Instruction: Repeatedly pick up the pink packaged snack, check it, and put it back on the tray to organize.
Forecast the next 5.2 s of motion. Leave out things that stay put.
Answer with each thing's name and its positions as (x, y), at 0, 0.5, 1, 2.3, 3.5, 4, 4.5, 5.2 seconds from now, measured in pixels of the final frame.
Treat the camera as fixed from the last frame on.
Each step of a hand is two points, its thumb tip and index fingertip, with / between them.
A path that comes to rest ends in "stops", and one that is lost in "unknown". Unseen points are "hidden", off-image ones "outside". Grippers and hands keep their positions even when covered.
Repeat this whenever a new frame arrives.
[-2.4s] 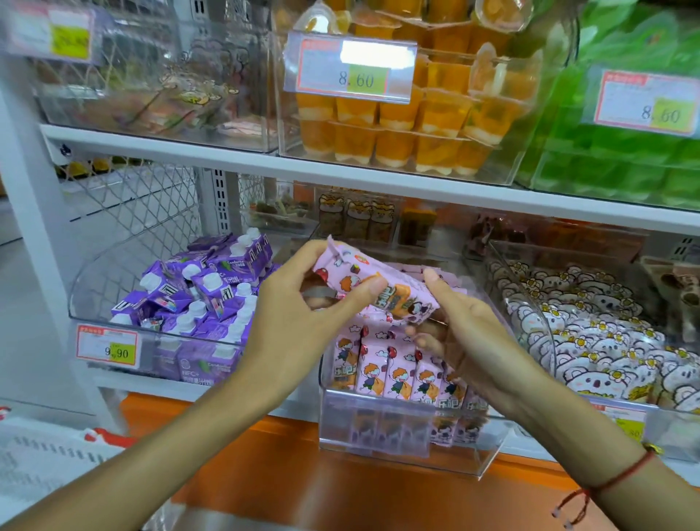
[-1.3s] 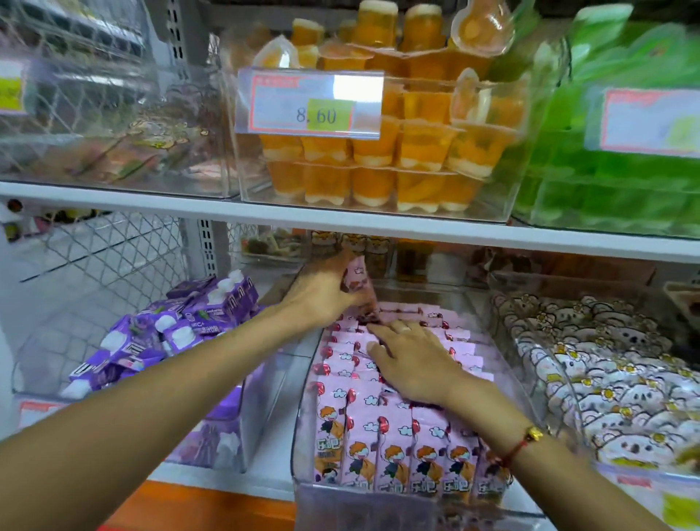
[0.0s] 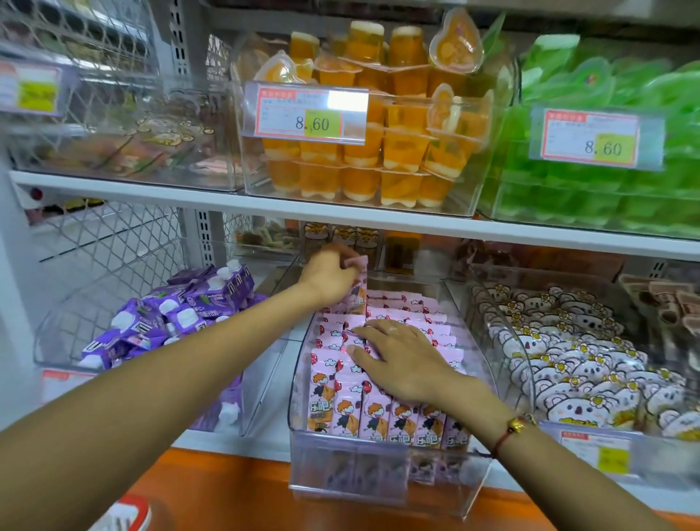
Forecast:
pink cartoon snack packet: (354, 287) (315, 330) (369, 344) (367, 354) (337, 321) (331, 292) (320, 269) (353, 297)
left hand: (363, 258)/(360, 264) (294, 279)/(295, 280) (340, 349)/(347, 326) (359, 344)/(364, 333) (346, 335)/(325, 286) (308, 302)/(301, 275) (318, 275)/(306, 258) (360, 298)/(363, 269)
right hand: (348, 344)/(351, 326) (363, 317)/(347, 317) (364, 351)/(360, 337) (374, 330)/(375, 319) (353, 359)/(356, 322) (397, 298)/(381, 305) (355, 312)/(356, 307) (355, 335)/(350, 320)

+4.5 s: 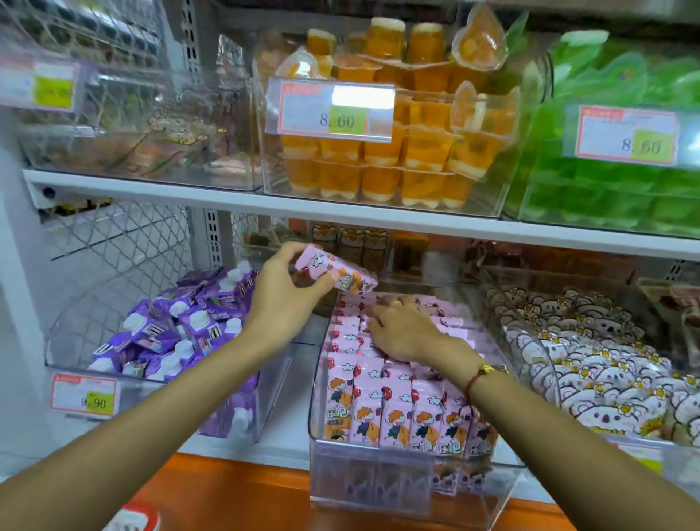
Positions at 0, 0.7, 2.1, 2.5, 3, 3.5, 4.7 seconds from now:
pink cartoon snack packet: (337, 270) (368, 299) hidden hidden hidden hidden hidden
pink cartoon snack packet: hidden hidden (349, 290) (382, 333) (394, 339) (402, 335) (371, 310)
left hand: (335, 277)/(323, 260) (375, 300)/(377, 271) (330, 255)/(333, 253) (344, 299)/(351, 283) (404, 373)/(393, 328) (403, 362)/(397, 318) (376, 339)/(374, 303)
right hand: (370, 315)/(369, 310) (371, 339)/(364, 323) (404, 339)/(392, 322) (383, 332)/(376, 319) (387, 335)/(392, 337) (397, 337)/(411, 316) (380, 367)/(398, 290)

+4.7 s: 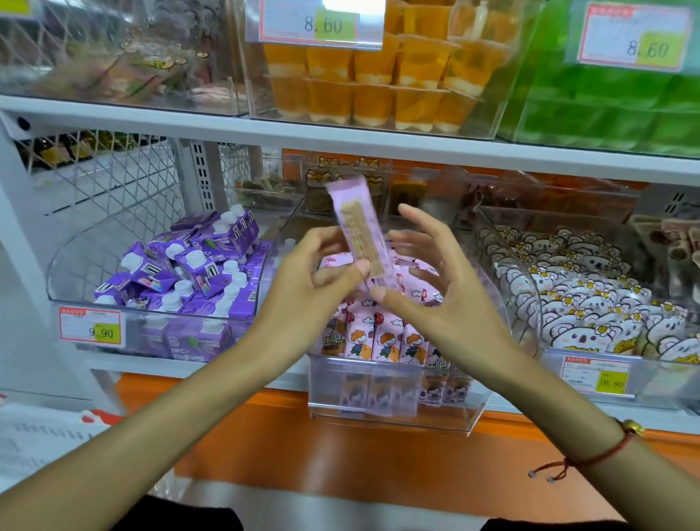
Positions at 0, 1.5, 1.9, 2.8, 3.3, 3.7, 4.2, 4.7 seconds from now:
pink cartoon snack packet: hidden hidden hidden (364, 265) (357, 240) (403, 259) (402, 255) (389, 248)
left hand: (368, 263)/(366, 229) (356, 236)/(355, 206) (367, 249)/(370, 220) (364, 242)/(365, 246) (330, 197)/(334, 195) (382, 270)/(379, 235) (384, 274)/(398, 247) (393, 271)/(390, 233)
right hand: (371, 287)/(389, 214) (375, 314)/(374, 276) (387, 298)/(382, 267) (389, 305)/(381, 282) (394, 259)/(391, 236) (386, 266)/(383, 261) (400, 264)/(388, 254) (395, 258)/(393, 245)

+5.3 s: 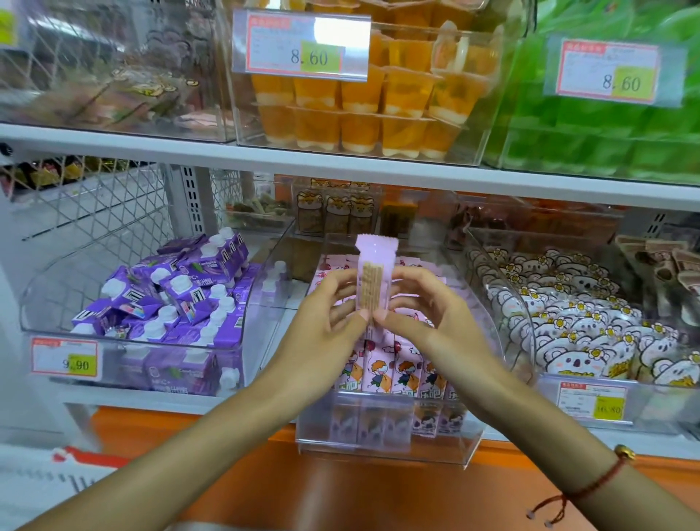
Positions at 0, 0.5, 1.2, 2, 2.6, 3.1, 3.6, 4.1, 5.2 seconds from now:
pink cartoon snack packet: (374, 282) (391, 289) (360, 259) (312, 224) (362, 258) (356, 290) hidden hidden hidden
pink cartoon snack packet: hidden hidden hidden hidden hidden hidden (352, 313) (357, 272) (385, 275)
left hand: (368, 309)/(381, 275) (403, 308)/(397, 276) (356, 278)/(353, 225) (324, 237)/(311, 197) (370, 250)/(376, 234) (370, 299)/(369, 271) (368, 296)/(372, 292) (362, 238)/(361, 243) (365, 300)/(377, 269)
right hand: (371, 312)/(374, 276) (394, 280)/(387, 275) (391, 293)/(403, 236) (351, 323)/(344, 307) (354, 327)/(346, 306) (356, 324)/(347, 297) (370, 335)/(361, 302) (371, 328)/(363, 296) (379, 285)/(372, 273)

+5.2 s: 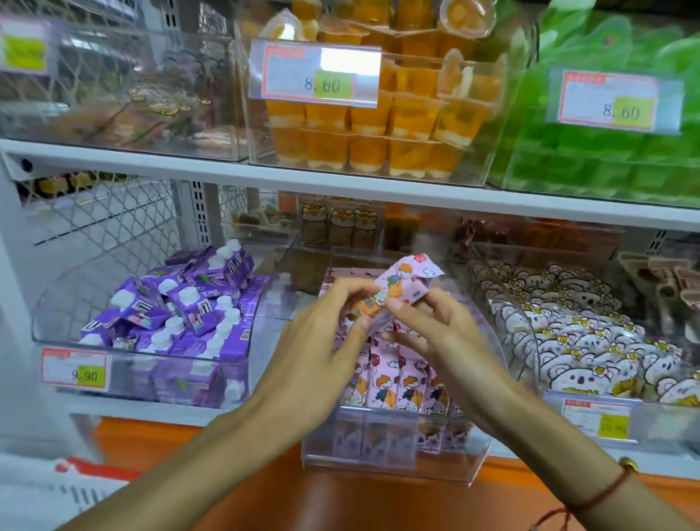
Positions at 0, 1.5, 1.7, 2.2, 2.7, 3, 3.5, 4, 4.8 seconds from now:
pink cartoon snack packet: (392, 291) (398, 300) (387, 291) (327, 251) (316, 266) (364, 261) (357, 290) (359, 314) hidden
pink cartoon snack packet: hidden hidden hidden hidden hidden hidden hidden (358, 335) (359, 288)
left hand: (371, 316)/(383, 286) (405, 328)/(392, 283) (393, 312)/(394, 267) (344, 274)/(322, 234) (326, 277)/(298, 254) (372, 268)/(372, 229) (360, 305)/(361, 272) (369, 304)/(373, 298) (357, 248)/(357, 252)
right hand: (385, 301)/(378, 289) (400, 283)/(396, 275) (400, 289)/(413, 260) (387, 289)/(380, 273) (351, 338)/(352, 326) (352, 360)/(344, 328) (357, 373)/(348, 328) (373, 362)/(366, 331) (382, 314)/(373, 281)

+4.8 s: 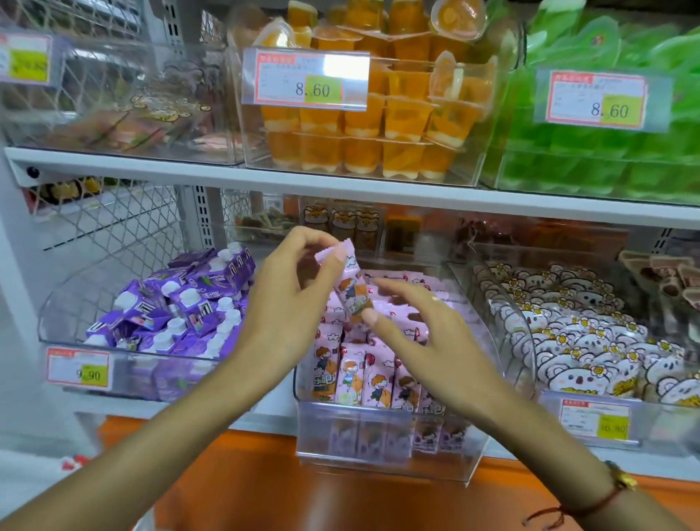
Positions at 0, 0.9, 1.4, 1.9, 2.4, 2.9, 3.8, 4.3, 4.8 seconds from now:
pink cartoon snack packet: (350, 287) (376, 295) (394, 314) (384, 293) (369, 296) (312, 268) (363, 302) (357, 332) hidden
left hand: (350, 248)/(349, 252) (373, 300)/(375, 277) (399, 316)/(402, 307) (381, 314)/(381, 276) (381, 309)/(369, 267) (338, 268)/(322, 254) (370, 312)/(369, 278) (357, 338)/(370, 311) (373, 378)/(371, 340)
right hand: (373, 313)/(368, 281) (381, 295)/(373, 274) (389, 286)/(395, 296) (388, 287)/(391, 259) (377, 273)/(382, 256) (364, 311)/(365, 290) (360, 377)/(355, 351) (358, 374)/(357, 345) (376, 372)/(376, 329)

